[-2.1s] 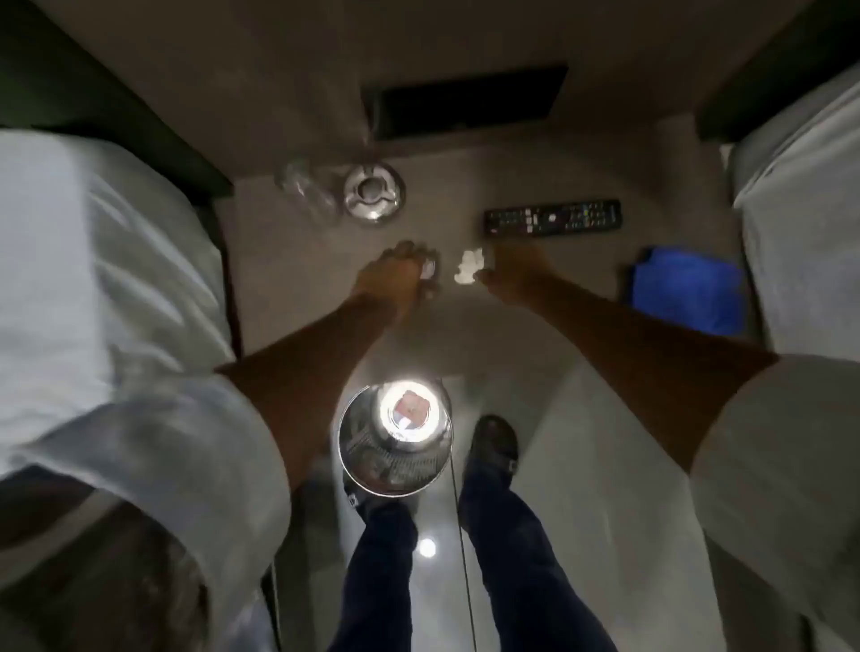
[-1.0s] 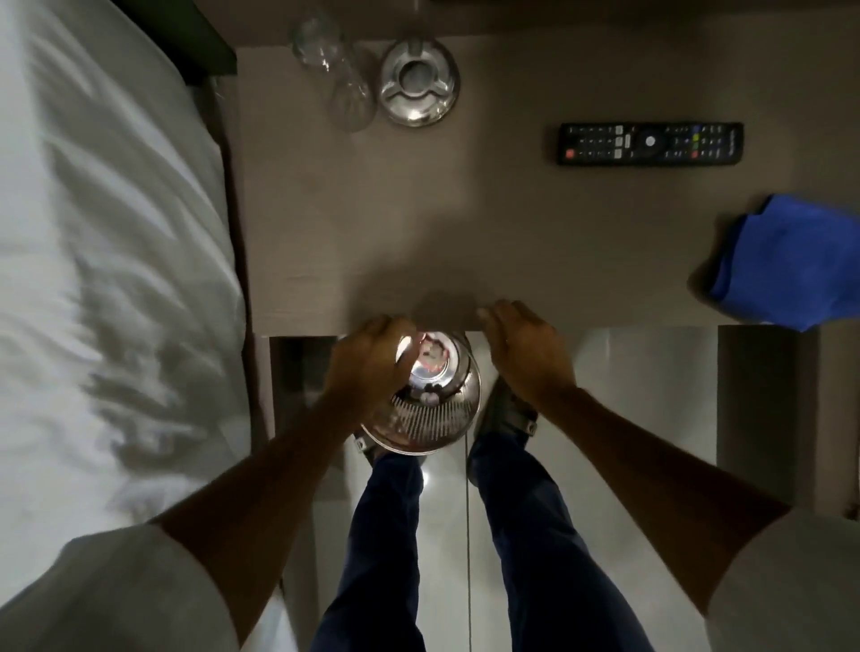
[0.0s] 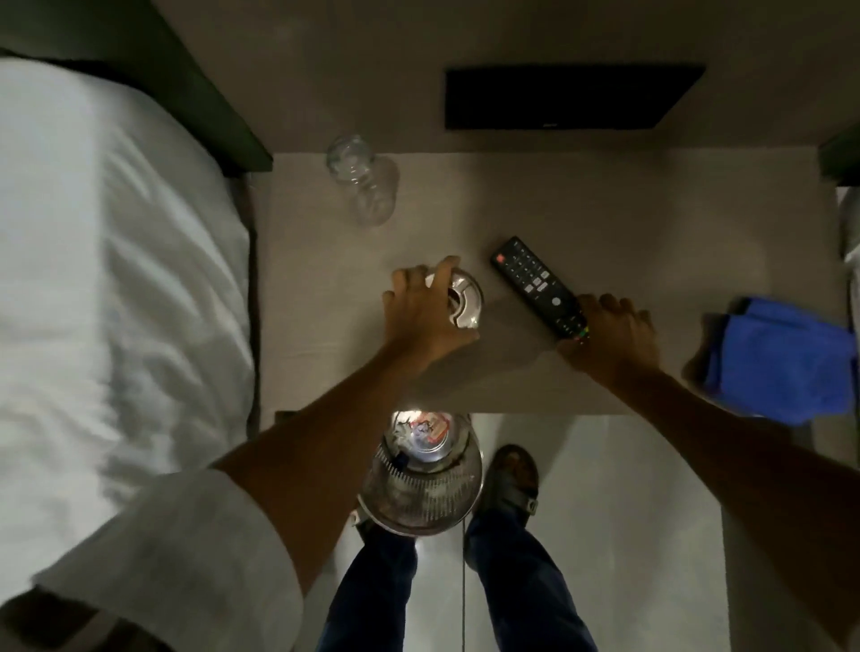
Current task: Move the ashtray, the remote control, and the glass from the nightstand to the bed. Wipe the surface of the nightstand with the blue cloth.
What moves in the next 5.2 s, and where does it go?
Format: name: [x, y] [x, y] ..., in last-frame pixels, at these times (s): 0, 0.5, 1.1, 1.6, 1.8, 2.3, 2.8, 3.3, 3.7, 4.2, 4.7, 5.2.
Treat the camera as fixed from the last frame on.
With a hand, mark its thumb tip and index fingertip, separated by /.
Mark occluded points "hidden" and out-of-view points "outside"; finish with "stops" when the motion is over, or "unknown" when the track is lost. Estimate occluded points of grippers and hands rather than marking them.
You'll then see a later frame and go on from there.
round steel ashtray: [453, 300] outside outside stops
black remote control: [550, 296] [138, 239] [25, 350] stops
clear drinking glass: [360, 179] [360, 179] [287, 141] [204, 99] outside outside stops
blue cloth: [782, 363] [782, 363] [782, 363] [782, 363] [782, 363] [782, 363] [810, 375] [643, 361] [781, 306] [724, 255] [661, 254] [652, 239]
left hand: [477, 332]/[456, 260] outside outside outside outside outside [535, 346]/[522, 304] [527, 344]/[520, 297] [531, 345]/[519, 297] [528, 344]/[518, 297] [528, 344]/[519, 298] [341, 348]/[315, 302]
right hand: [563, 341]/[584, 302] [115, 306]/[118, 242] [295, 200]/[287, 141] [145, 155]/[180, 103] outside [128, 241]/[139, 210] [692, 346]/[725, 313] [591, 368]/[619, 328] [743, 301]/[788, 282] [687, 273]/[711, 237] [617, 271]/[636, 237] [619, 236]/[651, 213]

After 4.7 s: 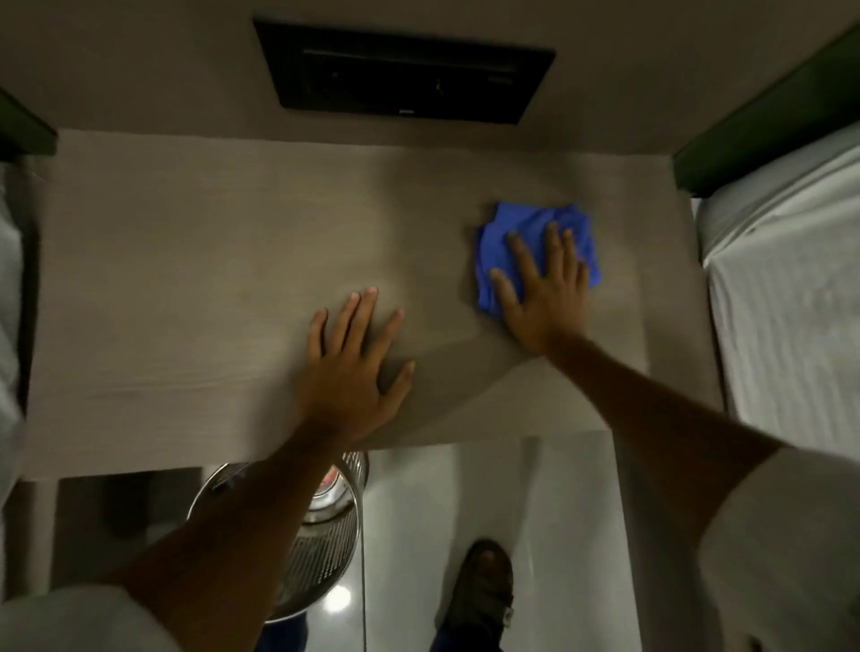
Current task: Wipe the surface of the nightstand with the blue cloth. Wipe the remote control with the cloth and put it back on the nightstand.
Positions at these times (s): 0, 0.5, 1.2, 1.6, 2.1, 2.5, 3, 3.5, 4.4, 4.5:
black remote control: outside outside outside outside outside outside outside outside [380, 308] [388, 313]
blue cloth: [536, 257] [507, 247] [307, 246] [6, 318] [425, 394] [31, 533] hidden hidden [317, 535] [435, 492]
left hand: [404, 362]/[392, 310] [153, 381]/[119, 321] [143, 379]/[123, 331] [78, 422]/[30, 385] [117, 480]/[56, 441] outside outside outside [375, 346]/[397, 354] [382, 336]/[391, 341]
right hand: [497, 278]/[515, 241] [496, 239]/[528, 216] [356, 270]/[384, 245] [166, 314]/[188, 269] [425, 371]/[474, 335] [249, 474]/[242, 395] outside outside [415, 455]/[371, 425] [481, 459]/[442, 426]

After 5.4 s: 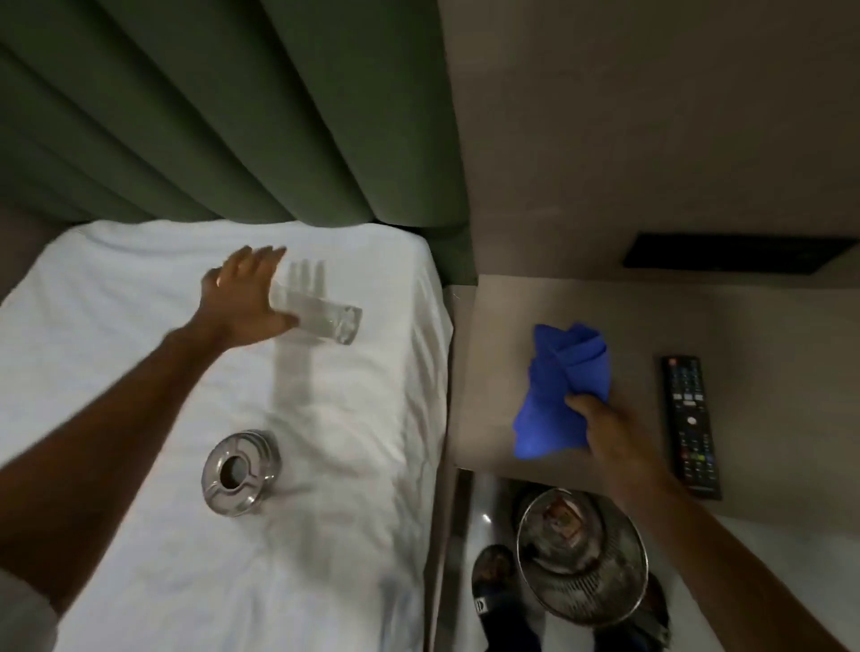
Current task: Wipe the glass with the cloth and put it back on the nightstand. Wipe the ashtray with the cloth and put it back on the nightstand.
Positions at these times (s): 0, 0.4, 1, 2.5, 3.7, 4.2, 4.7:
round steel ashtray: [239, 472] [239, 472] [239, 472] [239, 472] [486, 434] [611, 323] [627, 311]
clear drinking glass: [316, 316] [376, 340] [490, 380] [524, 295] stops
blue cloth: [562, 390] [439, 342] [538, 358] [616, 408] [532, 414] [780, 456] outside
left hand: [296, 318]/[280, 252] [363, 372]/[354, 318] [513, 398]/[492, 400] [482, 344]/[463, 314] [465, 451]/[468, 427] [584, 336]/[590, 327] [589, 359]/[582, 343]
right hand: [568, 385]/[565, 381] [448, 363]/[436, 318] [518, 377]/[530, 350] [611, 412]/[607, 394] [513, 460]/[515, 403] [806, 448]/[803, 429] outside

